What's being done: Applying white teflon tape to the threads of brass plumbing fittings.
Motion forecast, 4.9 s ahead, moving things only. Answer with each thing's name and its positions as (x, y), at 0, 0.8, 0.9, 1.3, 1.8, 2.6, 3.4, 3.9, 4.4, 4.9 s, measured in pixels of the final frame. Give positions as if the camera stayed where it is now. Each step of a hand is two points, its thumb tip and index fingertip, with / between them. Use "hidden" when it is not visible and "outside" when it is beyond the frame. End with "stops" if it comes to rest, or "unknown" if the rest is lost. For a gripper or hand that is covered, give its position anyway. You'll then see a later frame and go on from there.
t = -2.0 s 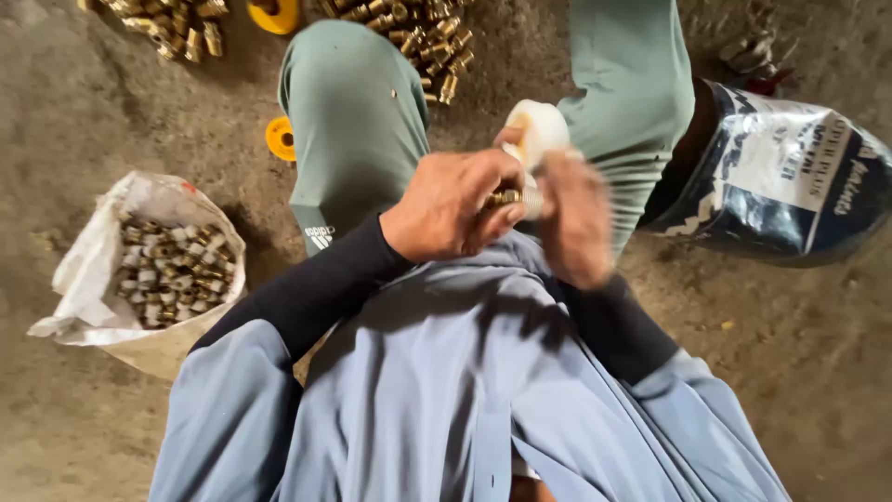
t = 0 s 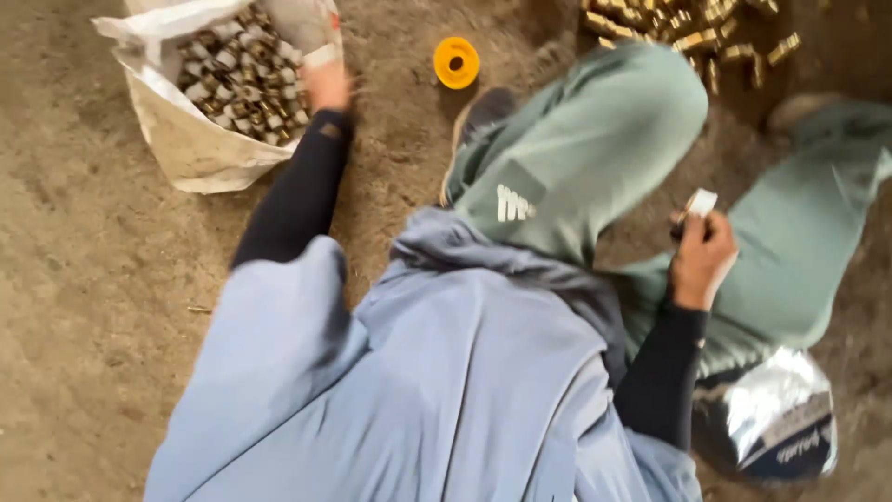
white teflon tape roll: (700, 205) (585, 123) (586, 125) (614, 114) (670, 202) (741, 346) (708, 291) (683, 267) (661, 246) (672, 165)
brass fitting: hidden hidden hidden outside (676, 227) (677, 255) (654, 297) (665, 280) (658, 266) (633, 299)
right hand: (697, 208)/(687, 210) (583, 128)/(582, 129) (581, 132)/(582, 132) (638, 119)/(609, 116) (637, 241)/(649, 214) (730, 357)/(721, 329) (710, 317)/(698, 281) (647, 287)/(625, 264) (637, 278)/(646, 261) (659, 174)/(659, 184)

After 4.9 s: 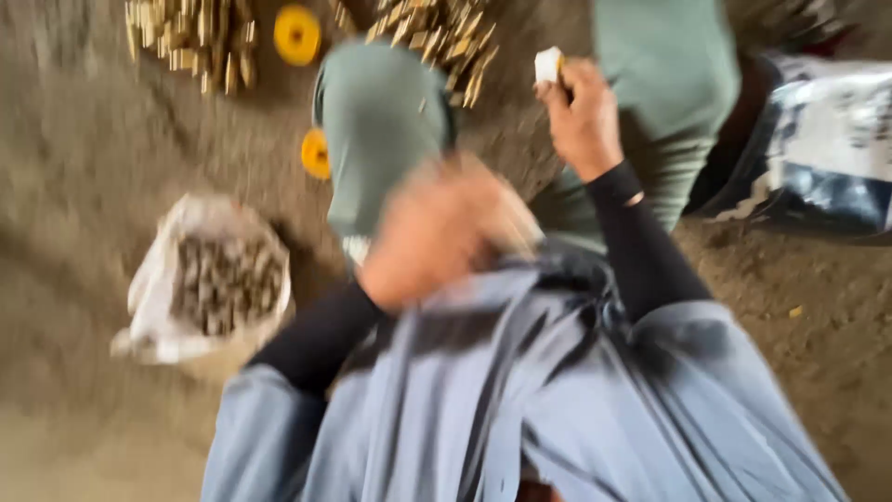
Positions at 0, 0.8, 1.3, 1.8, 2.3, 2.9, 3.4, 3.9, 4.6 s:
white teflon tape roll: (549, 66) (494, 100) (493, 79) (529, 79) (529, 90) (566, 127) (512, 177) (522, 109) (548, 65)
brass fitting: hidden hidden (351, 62) (507, 121) (522, 173) (518, 167) (508, 135) (507, 152) (272, 154)
left hand: (477, 192)/(477, 149) (390, 81)/(384, 48) (353, 57)/(359, 61) (503, 138)/(516, 55) (524, 196)/(524, 147) (518, 140)/(515, 124) (511, 137)/(505, 121) (509, 164)/(505, 117) (286, 156)/(282, 147)
right hand: (543, 82)/(554, 89) (493, 110)/(502, 101) (496, 83)/(491, 96) (524, 115)/(522, 91) (549, 142)/(540, 131) (580, 152)/(546, 141) (552, 182)/(526, 165) (523, 151)/(524, 121) (551, 71)/(556, 77)

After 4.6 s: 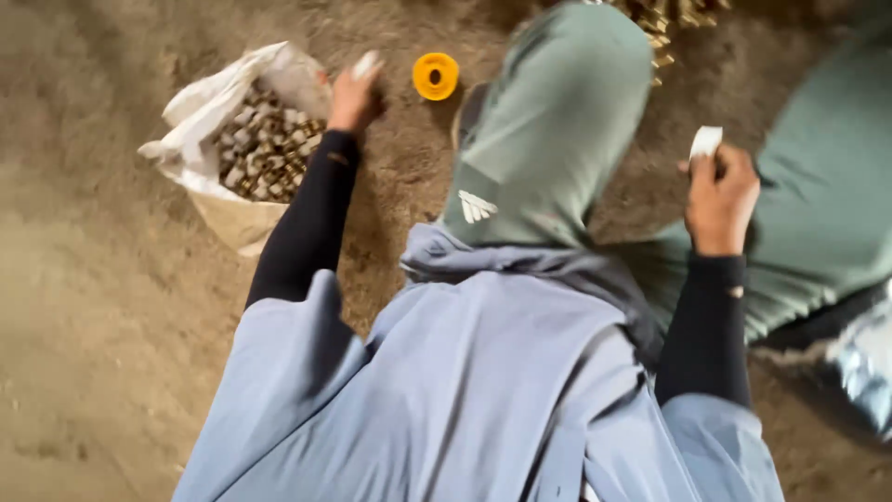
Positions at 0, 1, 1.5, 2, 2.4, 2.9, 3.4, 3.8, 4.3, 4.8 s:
white teflon tape roll: (705, 144) (601, 115) (679, 113) (761, 239) (727, 248) (746, 166) (663, 227) (704, 160) (663, 76) (675, 52)
brass fitting: hidden (465, 67) outside (668, 147) (675, 174) (659, 196) (654, 126) (651, 168) (619, 126) (324, 31)
left hand: (378, 76)/(378, 65) (467, 60)/(459, 62) outside (693, 179)/(726, 131) (702, 195)/(723, 163) (693, 210)/(708, 185) (686, 137)/(693, 112) (691, 195)/(696, 151) (615, 150)/(671, 114) (333, 42)/(334, 32)
right hand: (705, 151)/(704, 158) (601, 123)/(600, 125) (651, 138)/(656, 118) (763, 255)/(743, 222) (713, 254)/(697, 223) (753, 232)/(722, 199) (670, 231)/(655, 202) (676, 206)/(692, 173) (653, 113)/(665, 100) (672, 59)/(664, 71)

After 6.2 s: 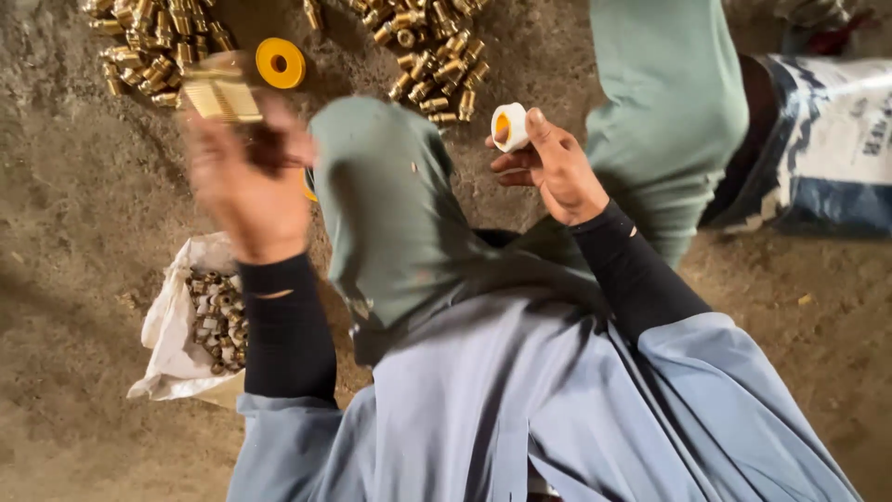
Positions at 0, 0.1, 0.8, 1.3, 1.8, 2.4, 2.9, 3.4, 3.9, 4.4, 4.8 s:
white teflon tape roll: (510, 127) (519, 136) (554, 209) (562, 338) (589, 288) (536, 230) (588, 93) (507, 128) (502, 125) (499, 107) (556, 187)
brass fitting: (223, 98) (358, 137) (554, 311) (527, 266) (542, 311) (508, 267) (558, 327) (242, 299) hidden hidden hidden
brass fitting: hidden hidden hidden hidden hidden hidden hidden hidden hidden (275, 118) (540, 264)
left hand: (212, 118)/(248, 99) (347, 163)/(376, 133) (562, 324)/(552, 290) (537, 275)/(527, 258) (544, 302)/(536, 290) (532, 282)/(516, 250) (509, 307)/(514, 269) (259, 276)/(261, 273) (406, 130)/(397, 112) (255, 130)/(285, 125) (534, 268)/(539, 190)
right hand: (530, 118)/(500, 130) (520, 159)/(504, 150) (594, 252)/(563, 265) (575, 347)/(547, 329) (612, 321)/(566, 290) (539, 265)/(527, 241) (578, 118)/(584, 115) (510, 142)/(522, 134) (502, 133)/(511, 125) (505, 110)/(493, 125) (550, 221)/(545, 195)

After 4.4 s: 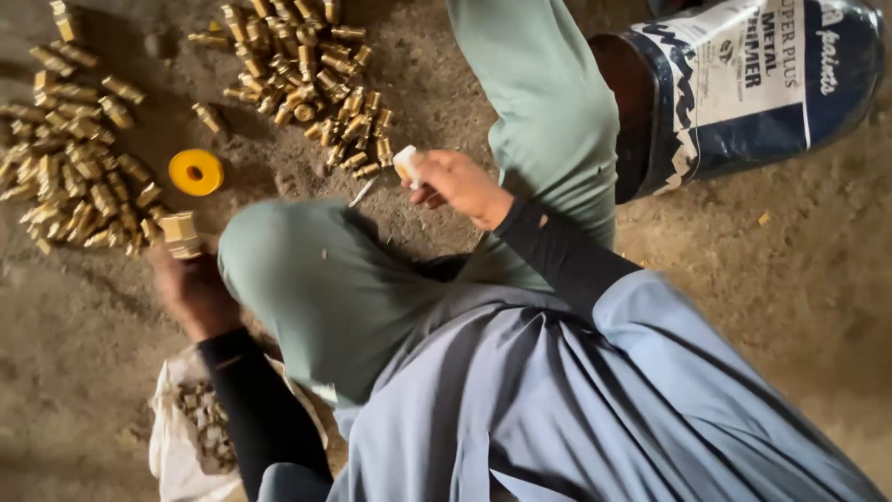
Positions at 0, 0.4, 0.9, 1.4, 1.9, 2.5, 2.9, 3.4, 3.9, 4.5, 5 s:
white teflon tape roll: (408, 166) (470, 264) (471, 292) (503, 389) (456, 284) (460, 292) (416, 263) (417, 148) (397, 182) (365, 202) (362, 200)
brass fitting: (180, 234) (463, 366) (486, 416) (427, 364) (452, 401) (437, 363) (433, 325) (431, 390) (226, 368) hidden hidden
left hand: (158, 256)/(194, 235) (459, 371)/(438, 301) (483, 420)/(466, 397) (455, 377)/(422, 363) (456, 393)/(427, 384) (455, 373)/(432, 344) (444, 344)/(426, 317) (399, 386)/(385, 365) (234, 351)/(226, 359) (325, 173)/(331, 153) (88, 255)/(123, 235)
right hand: (414, 170)/(409, 183) (475, 297)/(462, 272) (528, 329)/(494, 313) (520, 409)/(509, 404) (520, 329)/(493, 308) (471, 325)/(456, 297) (425, 282)/(412, 263) (428, 164)/(428, 166) (406, 191)/(411, 186) (367, 210)/(372, 201) (370, 199)/(362, 202)

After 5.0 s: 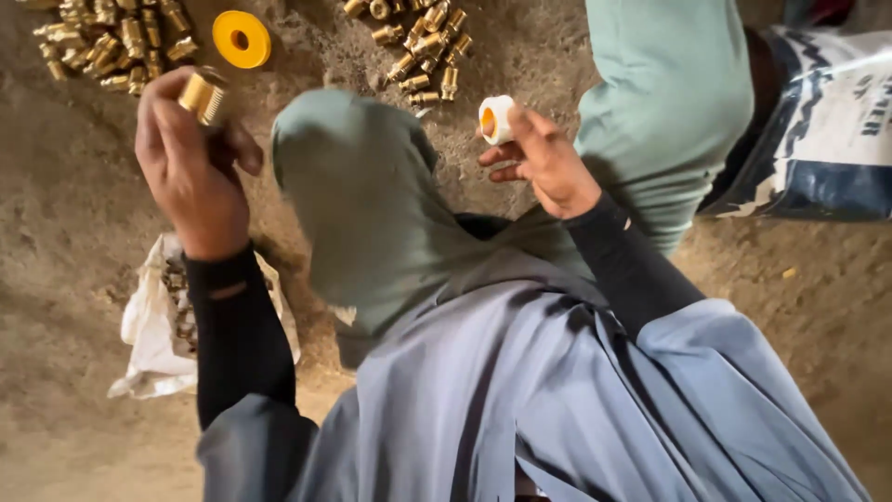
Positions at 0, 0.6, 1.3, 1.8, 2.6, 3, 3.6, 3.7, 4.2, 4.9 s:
white teflon tape roll: (496, 120) (568, 302) (558, 284) (595, 407) (554, 309) (558, 112) (473, 174) (483, 177) (483, 175) (531, 329)
brass fitting: (203, 96) (566, 315) (567, 394) (545, 343) (536, 365) (431, 301) hidden hidden hidden hidden
brass fitting: hidden hidden hidden hidden hidden hidden hidden hidden (298, 118) (500, 320)
left hand: (184, 98)/(223, 85) (572, 329)/(579, 301) (574, 394)/(569, 377) (550, 353)/(540, 346) (539, 373)/(552, 358) (419, 324)/(402, 311) (331, 169)/(322, 145) (376, 122)/(379, 94) (296, 117)/(290, 109) (516, 340)/(512, 304)
right hand: (511, 121)/(492, 123) (567, 320)/(559, 299) (595, 341)/(581, 312) (602, 419)/(577, 392) (565, 326)/(562, 323) (557, 139)/(565, 131) (476, 183)/(487, 175) (482, 189)/(492, 179) (486, 180)/(482, 182) (528, 349)/(520, 322)

